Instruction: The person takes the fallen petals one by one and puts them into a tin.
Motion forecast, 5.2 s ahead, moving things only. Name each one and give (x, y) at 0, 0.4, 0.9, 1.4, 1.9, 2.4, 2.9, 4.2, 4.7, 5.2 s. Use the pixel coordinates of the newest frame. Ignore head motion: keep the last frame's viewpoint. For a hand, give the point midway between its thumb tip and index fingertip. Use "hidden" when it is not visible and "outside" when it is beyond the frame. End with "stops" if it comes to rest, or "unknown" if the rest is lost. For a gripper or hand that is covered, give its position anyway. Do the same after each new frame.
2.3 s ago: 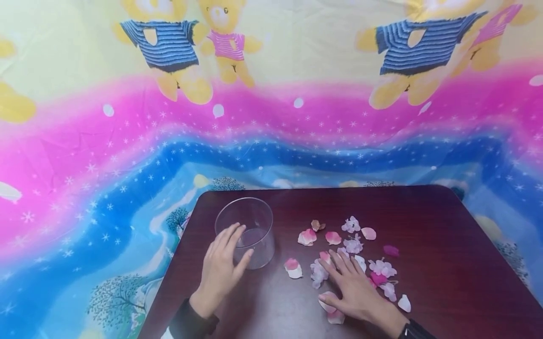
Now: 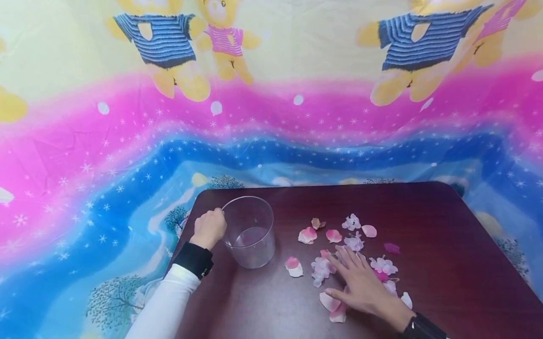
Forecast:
dark magenta petal: (392, 249) (392, 249) (392, 249) (392, 249) (389, 245) (387, 237) (373, 223) (310, 205) (289, 204) (264, 210)
right hand: (327, 273) (348, 258) (383, 245) (394, 249) (395, 251) (394, 243) (379, 226) (316, 208) (294, 208) (270, 213)

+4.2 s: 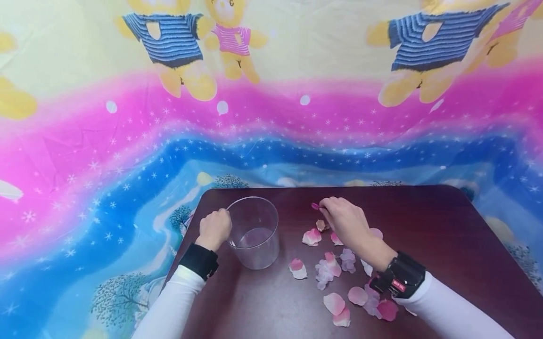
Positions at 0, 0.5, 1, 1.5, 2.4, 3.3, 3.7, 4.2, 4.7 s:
dark magenta petal: (316, 206) (294, 206) (269, 210) (258, 218) (266, 233) stops
right hand: (322, 209) (300, 209) (275, 213) (264, 222) (258, 229) (286, 226) unknown

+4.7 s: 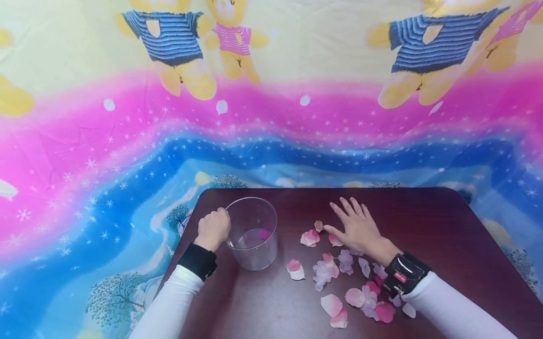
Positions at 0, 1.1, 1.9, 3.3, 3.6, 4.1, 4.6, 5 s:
pale pink petal: hidden hidden (368, 232) (368, 230) (366, 225) (360, 216) (352, 209) (343, 205)
right hand: (330, 216) (363, 221) (370, 232) (370, 234) (369, 228) (364, 220) (355, 212) (346, 210)

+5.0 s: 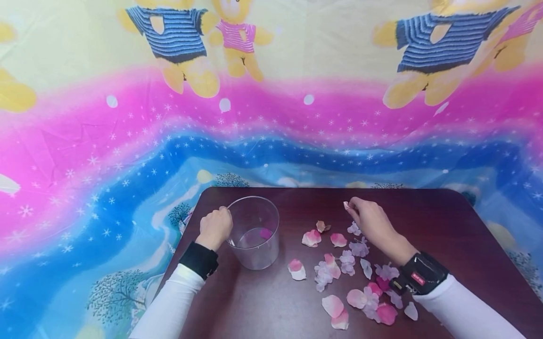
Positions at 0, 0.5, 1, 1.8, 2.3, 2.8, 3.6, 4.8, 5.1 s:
pale pink petal: (346, 205) (334, 202) (320, 199) (291, 195) (270, 199) (249, 245) (250, 258) stops
right hand: (349, 210) (337, 207) (323, 204) (294, 200) (274, 205) (254, 216) (253, 222) (288, 215) unknown

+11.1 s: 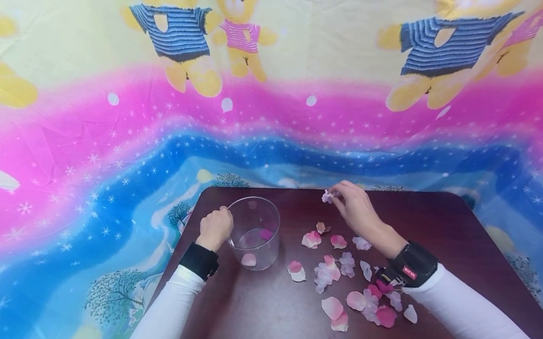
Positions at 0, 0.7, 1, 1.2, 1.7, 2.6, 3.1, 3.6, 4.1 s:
pale lilac ruffled blossom: (327, 197) (309, 191) (294, 195) (283, 198) (267, 196) (265, 254) stops
right hand: (330, 196) (310, 191) (296, 195) (284, 198) (267, 196) unknown

